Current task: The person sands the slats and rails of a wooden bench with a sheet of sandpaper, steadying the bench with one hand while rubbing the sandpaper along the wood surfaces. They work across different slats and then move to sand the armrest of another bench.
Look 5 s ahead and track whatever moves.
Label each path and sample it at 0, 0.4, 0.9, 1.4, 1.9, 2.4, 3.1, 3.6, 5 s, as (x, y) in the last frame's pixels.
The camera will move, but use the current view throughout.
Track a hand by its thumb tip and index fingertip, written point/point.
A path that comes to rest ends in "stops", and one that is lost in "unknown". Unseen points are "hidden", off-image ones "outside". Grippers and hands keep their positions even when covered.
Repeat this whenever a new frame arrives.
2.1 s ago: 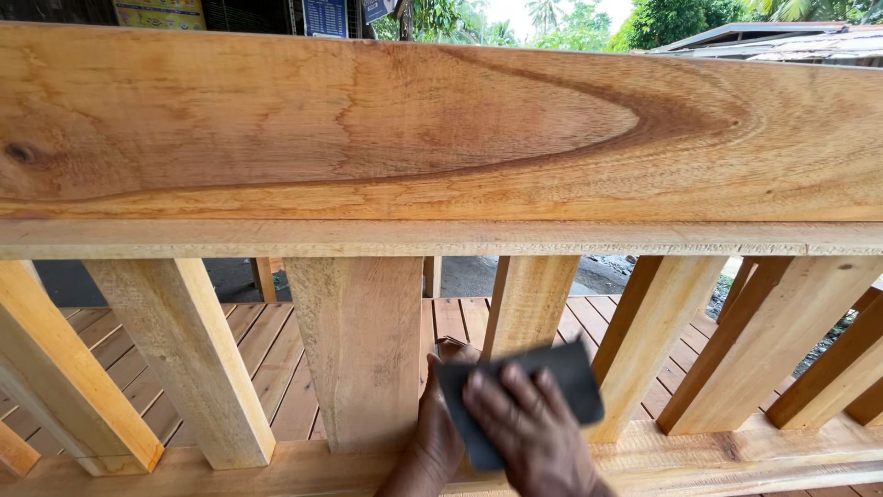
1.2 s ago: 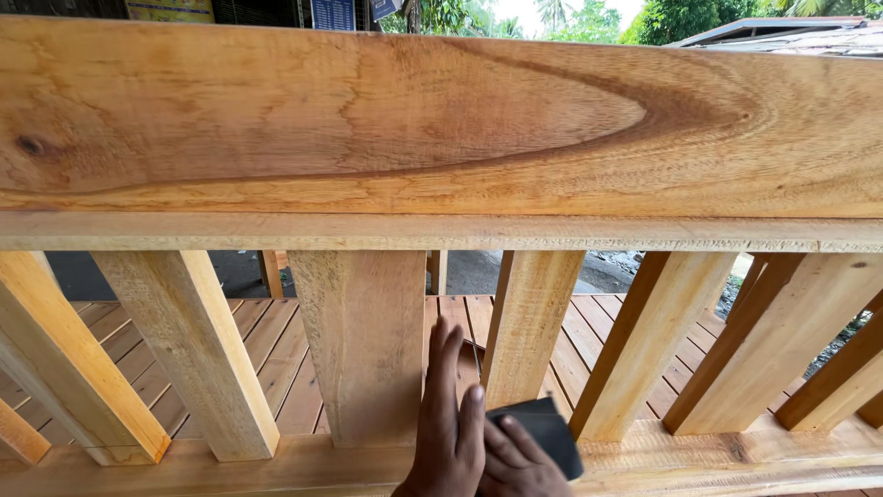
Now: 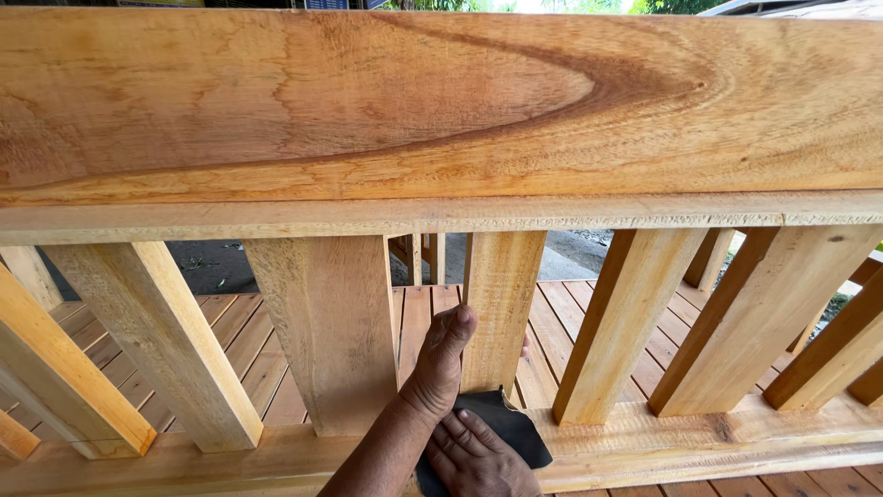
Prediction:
dark gray sandpaper sheet: (483, 439) (492, 441) (484, 441) (486, 435) (485, 434) (479, 436) (498, 440) (571, 438) (517, 425)
right hand: (444, 470)/(429, 436) (458, 476)/(438, 441) (450, 471)/(432, 441) (450, 465)/(433, 429) (447, 471)/(432, 432) (451, 478)/(428, 443) (470, 483)/(451, 452) (554, 480)/(536, 448) (493, 457)/(475, 433)

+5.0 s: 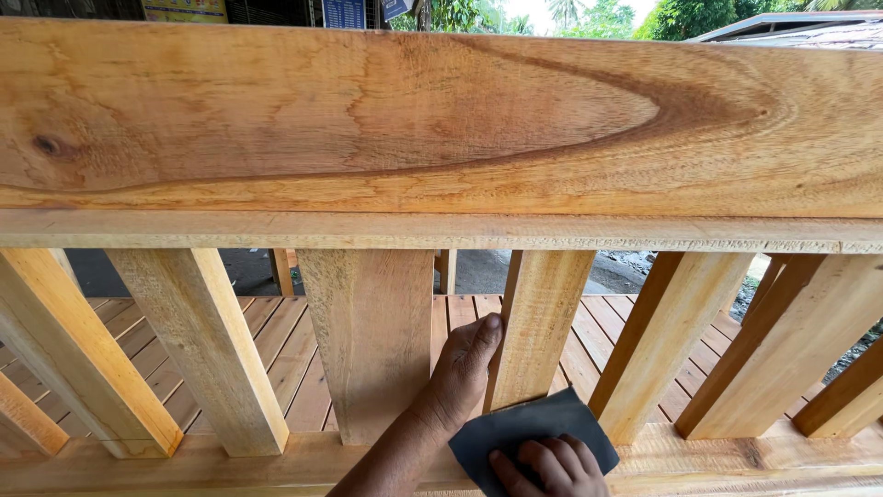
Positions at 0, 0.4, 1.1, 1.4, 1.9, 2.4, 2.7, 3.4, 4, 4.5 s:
dark gray sandpaper sheet: (534, 445) (535, 416) (549, 454) (549, 463) (538, 459) (537, 460) (540, 425) (544, 442) (547, 402) (547, 420)
left hand: (496, 315)/(526, 335) (471, 302)/(518, 314) (496, 316)/(531, 341) (497, 321)/(534, 354) (479, 296)/(518, 324) (474, 299)/(514, 313) (470, 290)/(510, 304) (456, 296)/(503, 313) (479, 358)/(502, 385) (474, 355)/(494, 372)
right hand: (509, 477)/(491, 451) (538, 444)/(518, 408) (531, 467)/(537, 430) (528, 476)/(528, 452) (520, 464)/(512, 450) (509, 455)/(493, 442) (516, 435)/(505, 421) (527, 437)/(513, 425) (538, 406)/(524, 398) (542, 429)/(522, 417)

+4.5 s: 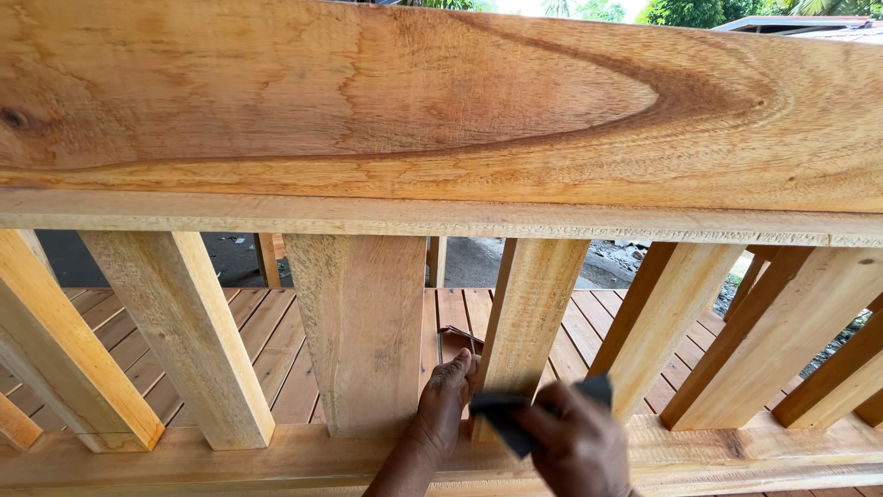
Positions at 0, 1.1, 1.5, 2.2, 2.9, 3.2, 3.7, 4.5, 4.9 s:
dark gray sandpaper sheet: (535, 411) (561, 383) (537, 386) (531, 378) (506, 429) (506, 405) (527, 427) (550, 368) (535, 427)
left hand: (464, 348)/(483, 365) (469, 352)/(494, 367) (463, 352)/(484, 364) (449, 347)/(491, 349) (446, 445)/(428, 386) (442, 452)/(437, 386) (459, 411)/(446, 343) (472, 370)/(488, 364) (480, 365)/(495, 369)
right hand: (530, 420)/(511, 409) (552, 410)/(550, 389) (529, 403)/(520, 393) (515, 392)/(510, 374) (481, 425)/(479, 412) (487, 411)/(484, 401) (485, 432)/(474, 417) (529, 377)/(529, 366) (518, 432)/(509, 424)

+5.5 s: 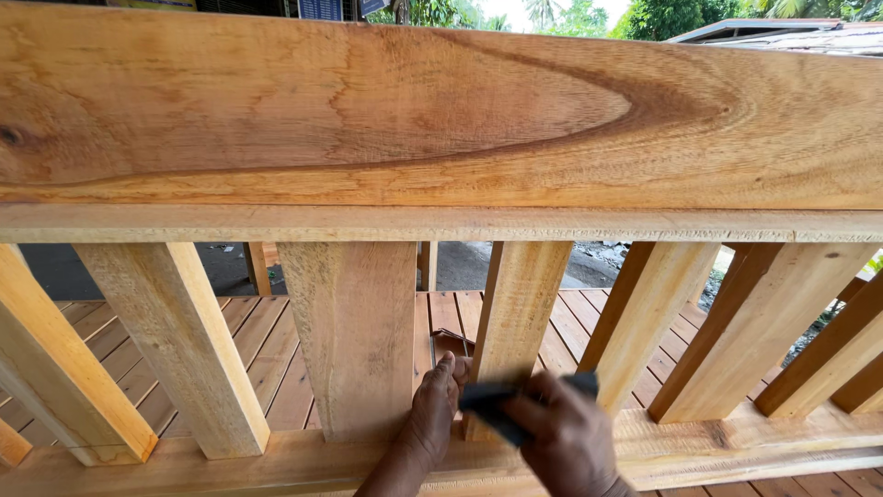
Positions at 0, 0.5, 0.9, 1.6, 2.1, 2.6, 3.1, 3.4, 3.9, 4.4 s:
dark gray sandpaper sheet: (524, 403) (549, 339) (517, 420) (543, 321) (528, 341) (529, 330) (533, 321) (529, 390) (501, 434) hidden
left hand: (447, 354)/(484, 364) (468, 364)/(486, 376) (468, 365)/(486, 376) (470, 374)/(486, 374) (464, 370)/(476, 375) (467, 384)/(485, 385) (471, 373)/(486, 386) (476, 372)/(488, 388) (466, 363)/(487, 373) (483, 429)/(475, 386)
right hand: (506, 412)/(502, 407) (514, 381)/(493, 339) (502, 415)/(485, 371) (513, 350)/(527, 300) (515, 364)/(510, 316) (511, 352)/(509, 306) (504, 350)/(515, 301) (513, 382)/(503, 337) (491, 436)/(480, 405) unknown

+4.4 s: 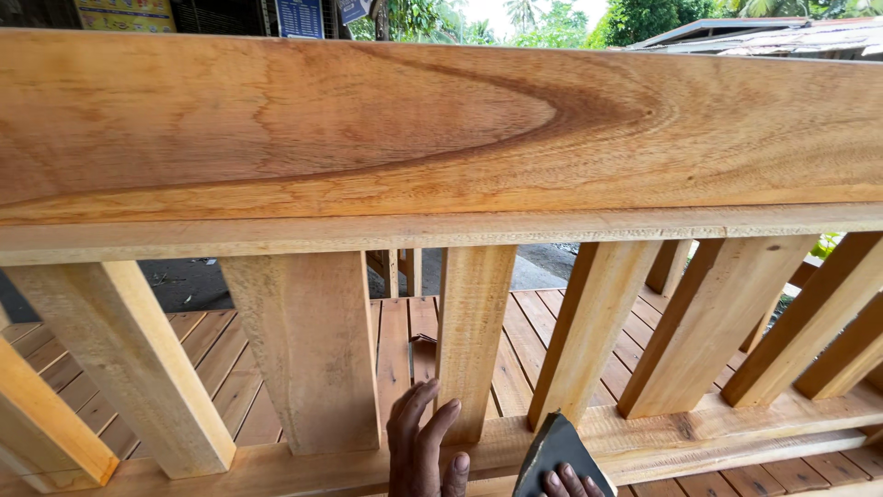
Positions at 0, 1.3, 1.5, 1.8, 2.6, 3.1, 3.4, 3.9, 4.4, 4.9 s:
dark gray sandpaper sheet: hidden (642, 460) (657, 455) (625, 456) (629, 455) (611, 455) (695, 454) (689, 454) (730, 451) (837, 455)
left hand: (458, 436)/(450, 393) (645, 332)/(648, 340) (638, 332)/(639, 345) (641, 331)/(643, 339) (674, 340)/(663, 343) (683, 352)/(666, 351) (683, 353)/(665, 351) (685, 352)/(671, 348) (684, 354)/(668, 352) (682, 357)/(664, 357)

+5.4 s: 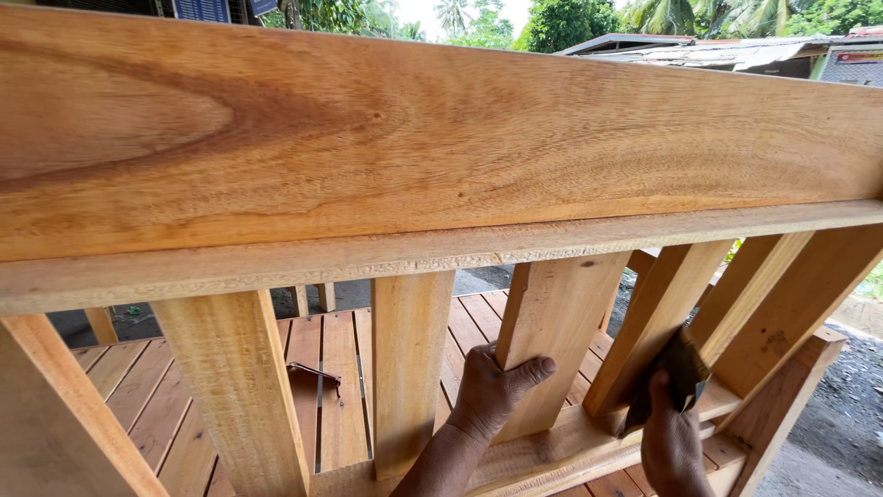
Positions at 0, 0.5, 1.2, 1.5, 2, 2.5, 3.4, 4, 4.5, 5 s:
dark gray sandpaper sheet: (671, 378) (668, 389) (737, 303) (666, 392) (671, 355) (651, 388) (691, 305) (657, 391) (651, 390) (649, 455)
left hand: (552, 362)/(543, 359) (559, 405)/(512, 357) (601, 462)/(603, 435) (601, 469)/(596, 450) (604, 424)/(601, 416) (596, 382)/(605, 363) (597, 383)/(605, 362) (600, 382)/(606, 358) (598, 384)/(604, 359) (596, 391)/(600, 359)
right hand: (669, 359)/(678, 332) (675, 359)/(671, 341) (712, 319)/(708, 305) (669, 366)/(662, 350) (644, 381)/(612, 319) (629, 391)/(605, 346) (649, 342)/(644, 280) (626, 398)/(605, 356) (616, 407)/(593, 370) (599, 463)/(594, 415)

